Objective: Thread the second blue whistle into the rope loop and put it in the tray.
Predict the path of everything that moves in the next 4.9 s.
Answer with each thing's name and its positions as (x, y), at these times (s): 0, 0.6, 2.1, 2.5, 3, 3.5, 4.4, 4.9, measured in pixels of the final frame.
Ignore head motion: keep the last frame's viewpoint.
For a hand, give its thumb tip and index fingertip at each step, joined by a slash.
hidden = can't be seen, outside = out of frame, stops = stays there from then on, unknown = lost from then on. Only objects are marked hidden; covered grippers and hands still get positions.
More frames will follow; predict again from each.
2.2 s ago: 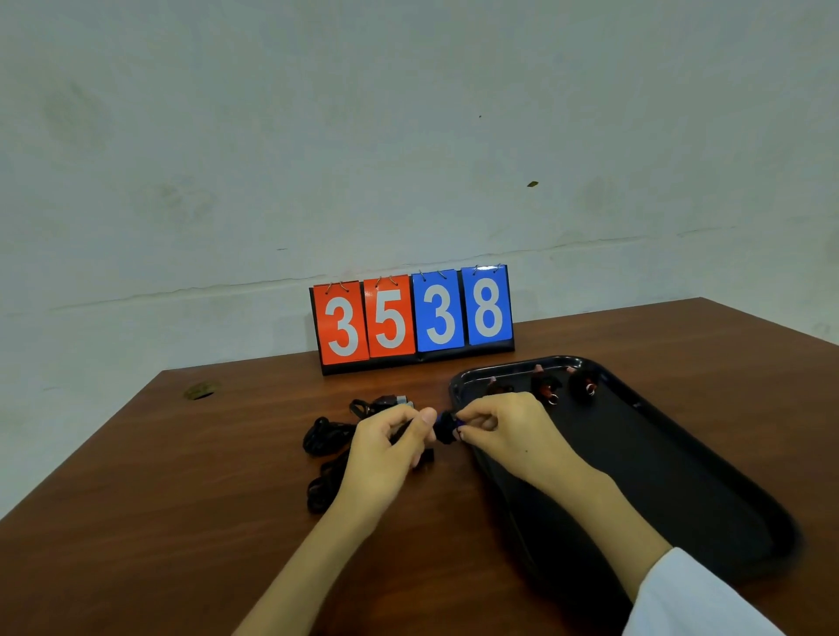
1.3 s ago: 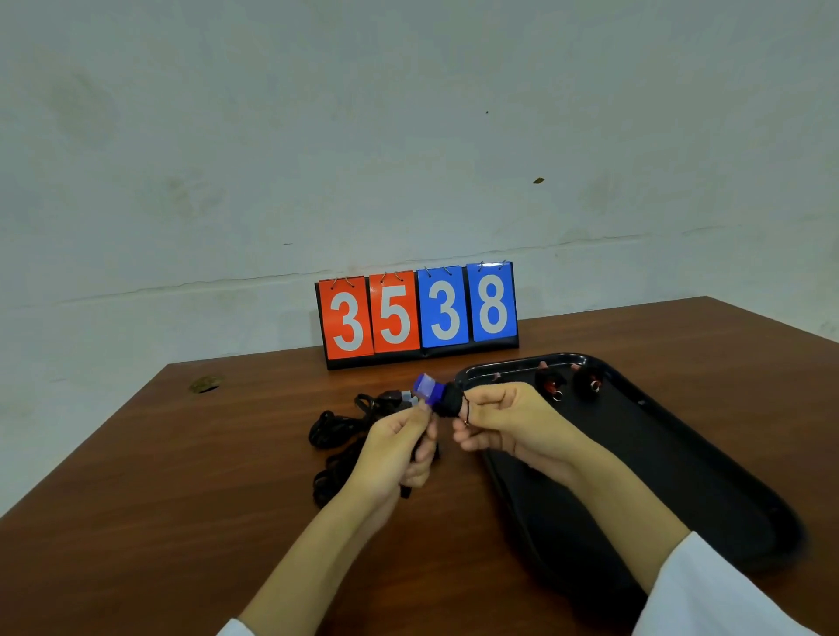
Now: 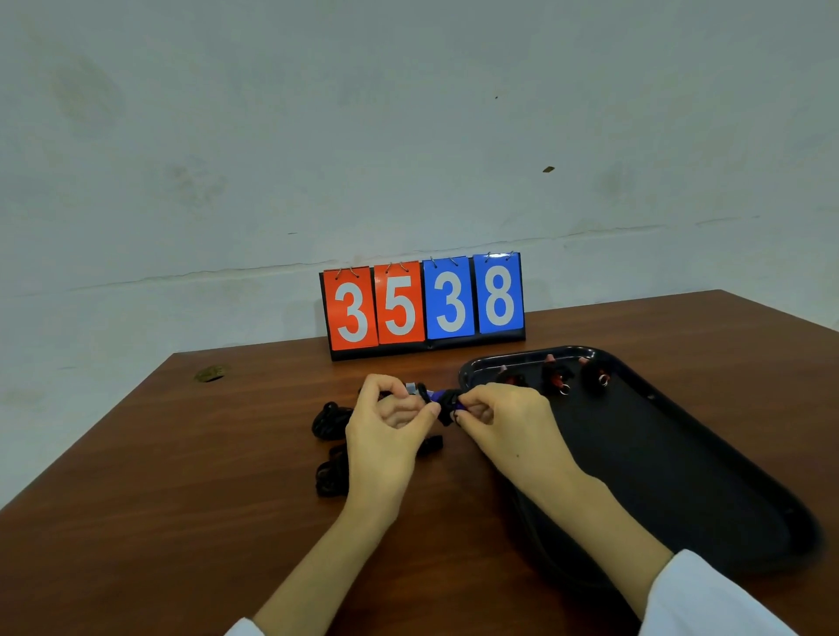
blue whistle with black lanyard: (446, 404) (441, 415) (444, 426) (436, 425) (445, 420) (430, 430) (428, 437) (450, 436)
left hand: (436, 406)/(416, 393) (423, 407)/(428, 391) (439, 424)/(436, 386) (426, 417)/(428, 401) (437, 423)/(438, 405) (412, 420)/(429, 418) (428, 408)/(437, 409) (440, 414)/(440, 406)
right hand: (455, 410)/(452, 393) (450, 433)/(449, 420) (449, 433)/(447, 426) (446, 435)/(445, 425) (447, 428)/(446, 419) (440, 437)/(437, 424) (442, 450)/(436, 439) (429, 443)/(433, 380)

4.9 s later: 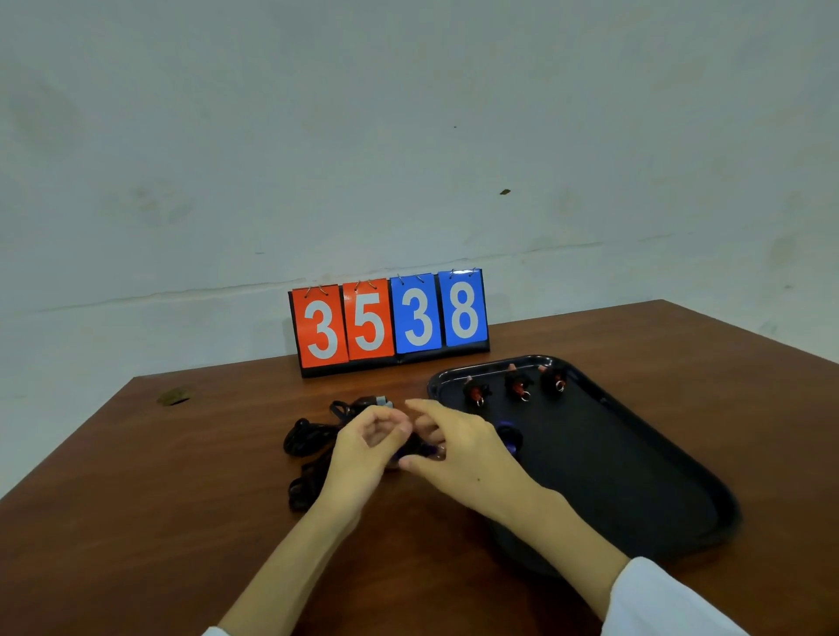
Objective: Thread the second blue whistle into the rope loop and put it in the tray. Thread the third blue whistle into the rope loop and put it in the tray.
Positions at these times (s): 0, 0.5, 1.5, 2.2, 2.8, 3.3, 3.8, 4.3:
blue whistle with black lanyard: (417, 443) (548, 406) (562, 431) stops
blue whistle with black lanyard: hidden (380, 443) (371, 440) (365, 446) (350, 402) (393, 314) (429, 206) (378, 200)
left hand: (408, 423)/(408, 416) (393, 439)/(404, 419) (385, 438)/(386, 414) (349, 436)/(350, 428) (357, 411)/(340, 389) (359, 413)/(361, 412) (352, 425)/(341, 393) (450, 396)/(410, 336)
right hand: (398, 451)/(401, 391) (536, 399)/(548, 384) (413, 386)/(417, 380) (359, 424)/(387, 437) (348, 407)/(346, 412) (391, 311)/(387, 317) (429, 208)/(426, 217) (383, 205)/(378, 214)

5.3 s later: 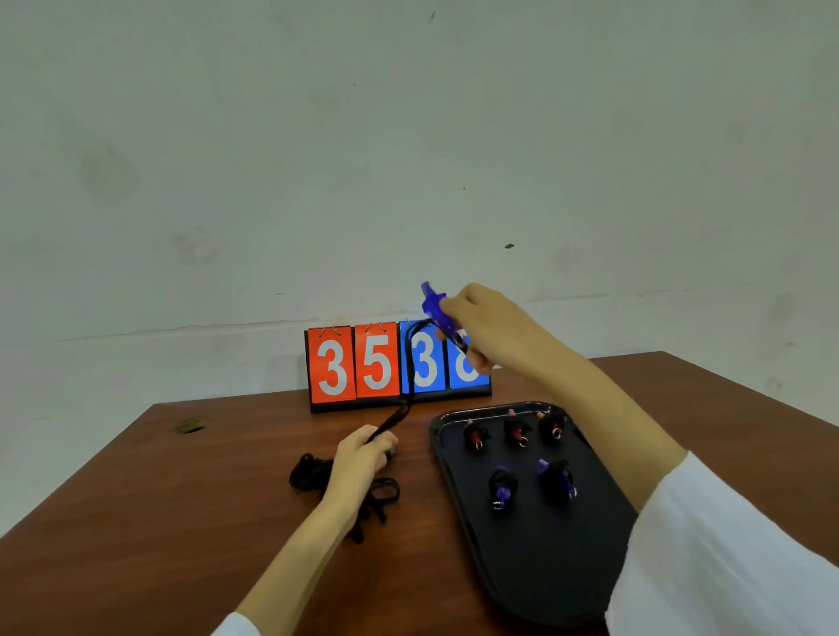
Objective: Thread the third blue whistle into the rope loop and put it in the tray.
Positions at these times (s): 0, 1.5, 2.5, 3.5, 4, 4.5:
blue whistle with black lanyard: (438, 311) (424, 469) (432, 419) (399, 481) (435, 402) (432, 430)
left hand: (390, 443)/(399, 441) (411, 449)/(422, 444) (420, 443)/(427, 457) (411, 444)/(408, 451) (411, 431)/(418, 470) (417, 439)/(419, 456)
right hand: (448, 302)/(451, 321) (438, 474)/(430, 471) (438, 430)/(442, 419) (415, 491)/(411, 486) (439, 421)/(438, 412) (441, 441)/(445, 429)

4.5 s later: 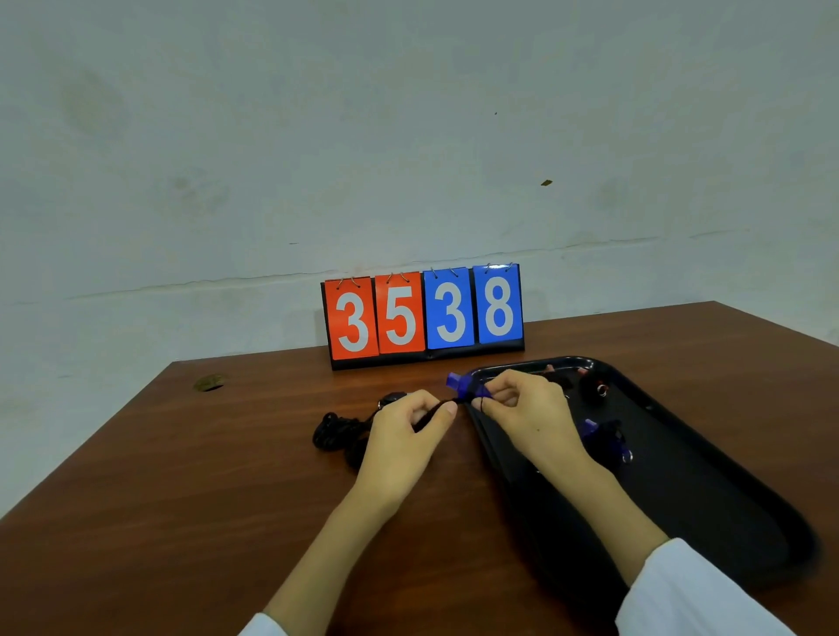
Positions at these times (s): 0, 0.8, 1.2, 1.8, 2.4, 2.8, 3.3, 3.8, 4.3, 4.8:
blue whistle with black lanyard: (468, 388) (434, 455) (445, 386) (477, 377) (442, 438) (423, 457) (434, 399) (462, 385) (455, 410) (442, 427)
left hand: (452, 399)/(455, 418) (440, 403)/(434, 434) (428, 388)/(437, 418) (468, 425)/(469, 411) (443, 411)/(436, 410) (431, 412)/(433, 415) (429, 402)/(443, 416) (440, 414)/(454, 417) (438, 411)/(446, 399) (431, 408)/(434, 391)
right hand: (477, 401)/(481, 387) (452, 465)/(447, 459) (456, 409)/(450, 400) (484, 390)/(489, 379) (457, 440)/(448, 428) (445, 453)/(431, 444) (453, 412)/(441, 397) (478, 394)/(476, 379) (469, 411)/(464, 396) (451, 424)/(443, 408)

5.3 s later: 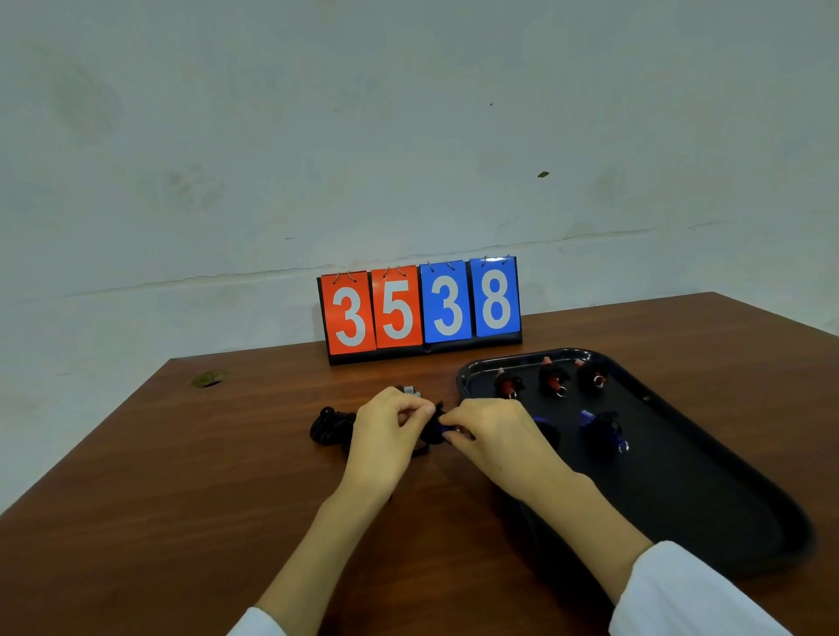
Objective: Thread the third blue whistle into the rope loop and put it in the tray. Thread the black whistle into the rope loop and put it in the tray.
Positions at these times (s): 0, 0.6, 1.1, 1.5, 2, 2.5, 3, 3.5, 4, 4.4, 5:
blue whistle with black lanyard: (434, 426) (430, 446) (426, 451) (414, 440) (413, 436) (437, 403) (479, 429) (654, 412) (649, 418) (643, 424) (643, 424)
left hand: (427, 402)/(434, 395) (428, 425)/(432, 428) (416, 424)/(423, 444) (415, 417)/(420, 435) (412, 414)/(415, 414) (430, 399)/(438, 380) (475, 429)/(452, 373) (432, 410)/(435, 392) (422, 412)/(434, 395) (367, 416)/(381, 392) (374, 480)/(401, 459)
right hand: (446, 441)/(438, 428) (441, 444)/(441, 443) (437, 449)/(432, 446) (433, 451)/(421, 437) (434, 443)/(426, 429) (450, 408)/(446, 390) (469, 448)/(451, 408) (632, 414)/(645, 392) (592, 395)/(599, 377) (530, 435)/(529, 405) (374, 484)/(394, 456)

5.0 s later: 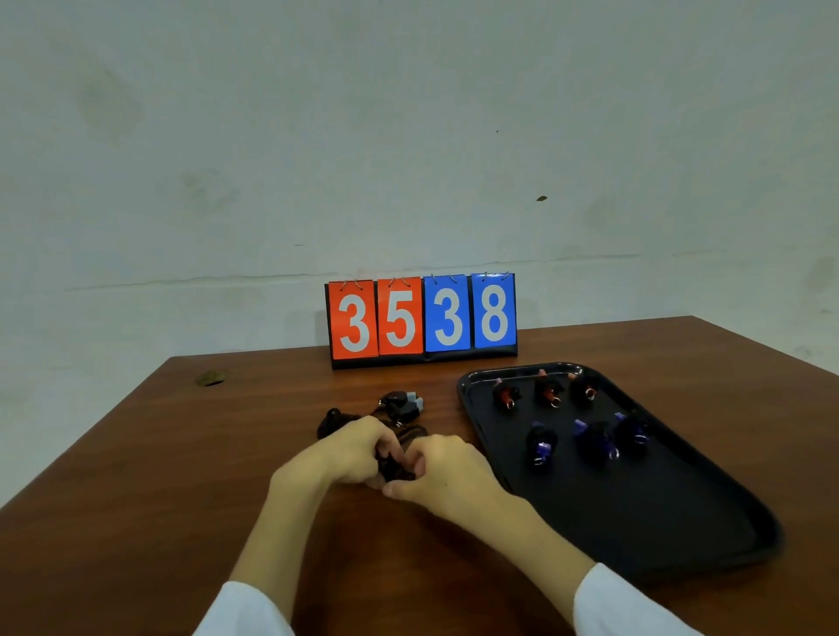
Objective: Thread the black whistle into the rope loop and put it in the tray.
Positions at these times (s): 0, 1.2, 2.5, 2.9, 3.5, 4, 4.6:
black whistle with black lanyard: (392, 468) (554, 256) (505, 327) (446, 344) (481, 343) (469, 408) (460, 433)
left hand: (381, 478)/(407, 460) (427, 403)/(429, 400) (391, 422)/(413, 428) (442, 421)/(452, 405) (459, 400)/(467, 420) (441, 407)/(459, 402) (450, 422)/(470, 421)
right hand: (384, 481)/(402, 456) (567, 243)/(539, 255) (480, 313)/(489, 339) (435, 339)/(441, 330) (469, 357)/(462, 360) (479, 413)/(465, 411) (472, 447)/(465, 450)

